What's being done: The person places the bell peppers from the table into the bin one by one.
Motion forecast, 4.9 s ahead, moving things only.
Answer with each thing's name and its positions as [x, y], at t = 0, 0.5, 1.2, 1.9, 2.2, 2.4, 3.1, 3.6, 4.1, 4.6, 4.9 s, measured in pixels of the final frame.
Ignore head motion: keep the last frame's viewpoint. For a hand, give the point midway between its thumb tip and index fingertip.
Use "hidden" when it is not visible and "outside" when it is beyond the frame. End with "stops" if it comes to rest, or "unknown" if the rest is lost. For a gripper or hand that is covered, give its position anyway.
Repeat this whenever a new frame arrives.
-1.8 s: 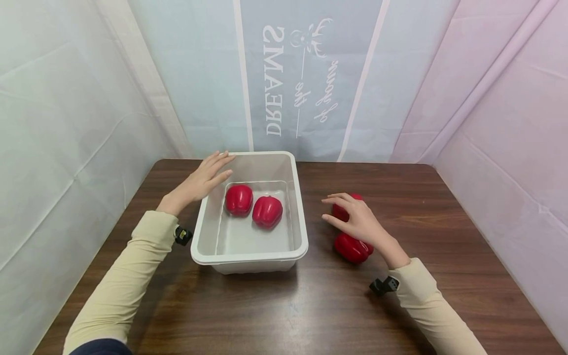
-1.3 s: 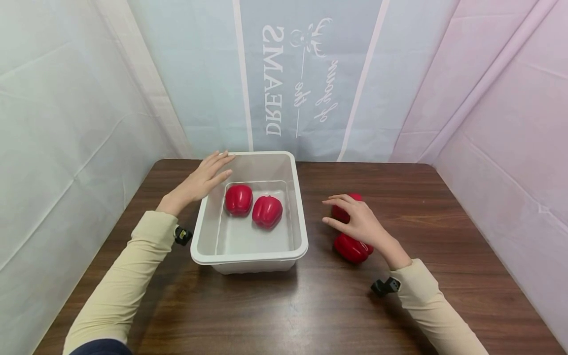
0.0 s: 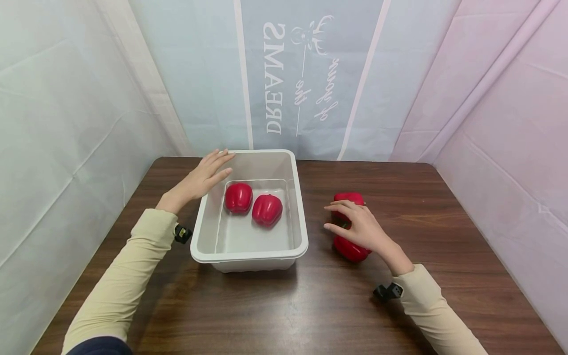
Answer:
right hand: [330, 219] [331, 222] [334, 226] [334, 230] [335, 232] [335, 233] [336, 237] [336, 240] stops

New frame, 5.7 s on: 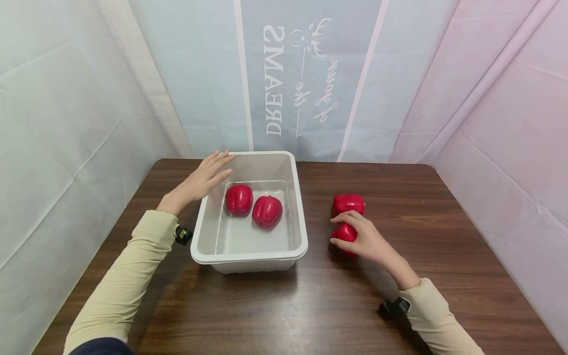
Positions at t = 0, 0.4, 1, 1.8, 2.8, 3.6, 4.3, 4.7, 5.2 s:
red bell pepper: [347, 239] [346, 234] [344, 228] [340, 220] hidden [337, 203] [335, 201] [333, 198] [330, 196]
right hand: [337, 233] [336, 229] [334, 222] [332, 212] unknown

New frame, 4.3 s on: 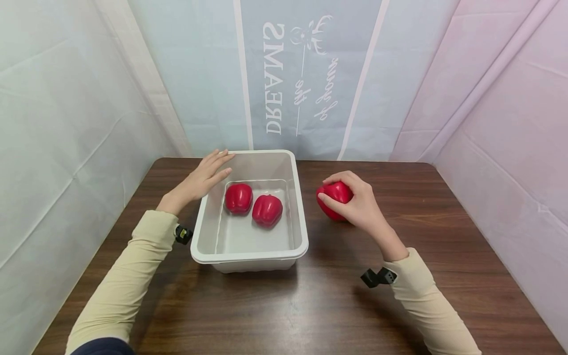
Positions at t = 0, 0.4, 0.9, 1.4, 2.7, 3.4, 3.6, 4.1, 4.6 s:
red bell pepper: [335, 200] [334, 197] [331, 195] [327, 193] [318, 191] [312, 189] [310, 188] [307, 186] [303, 184]
right hand: [328, 191] [327, 189] [323, 187] [319, 185] [311, 182] [305, 180] [302, 179] [299, 176] [295, 175]

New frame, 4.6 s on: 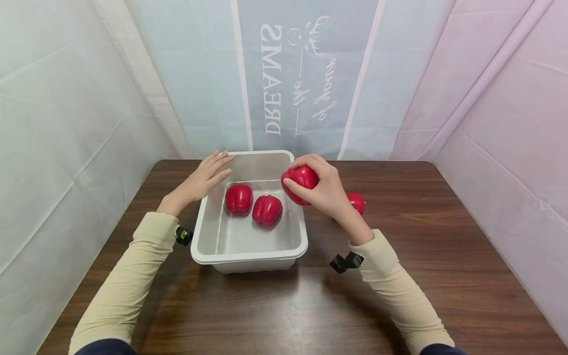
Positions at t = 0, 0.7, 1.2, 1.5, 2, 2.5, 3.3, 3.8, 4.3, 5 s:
red bell pepper: [301, 184] [296, 184] [291, 185] [289, 187] [285, 188] [282, 189] [279, 189] [278, 187] [240, 231] [240, 231]
right hand: [293, 176] [288, 175] [283, 176] [280, 178] [275, 181] [271, 182] [269, 182] [267, 178] [270, 174] [283, 173]

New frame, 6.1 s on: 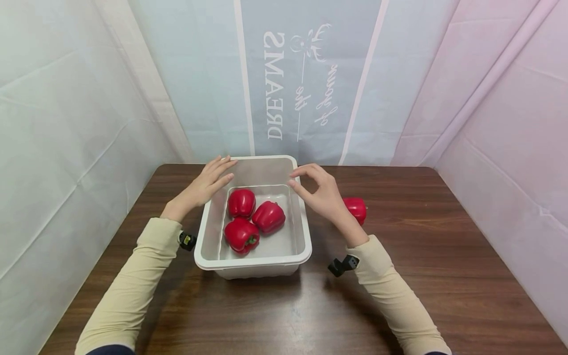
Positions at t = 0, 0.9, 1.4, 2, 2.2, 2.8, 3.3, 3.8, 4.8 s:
right hand: [294, 180] [299, 177] [301, 179] [305, 180] [306, 180] [312, 179] [315, 178] [320, 179] [325, 182]

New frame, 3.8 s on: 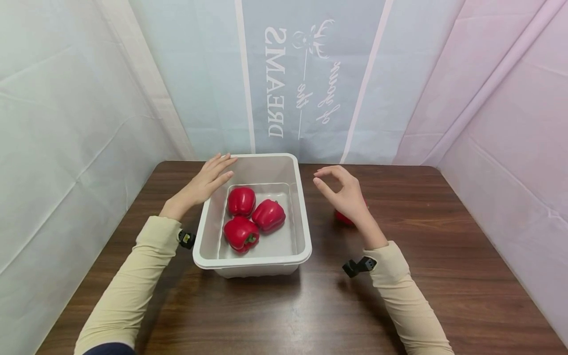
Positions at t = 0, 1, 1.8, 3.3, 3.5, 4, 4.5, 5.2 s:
right hand: [321, 178] [326, 182] [330, 182] [337, 186] [338, 186] [340, 188] [343, 190] [345, 194]

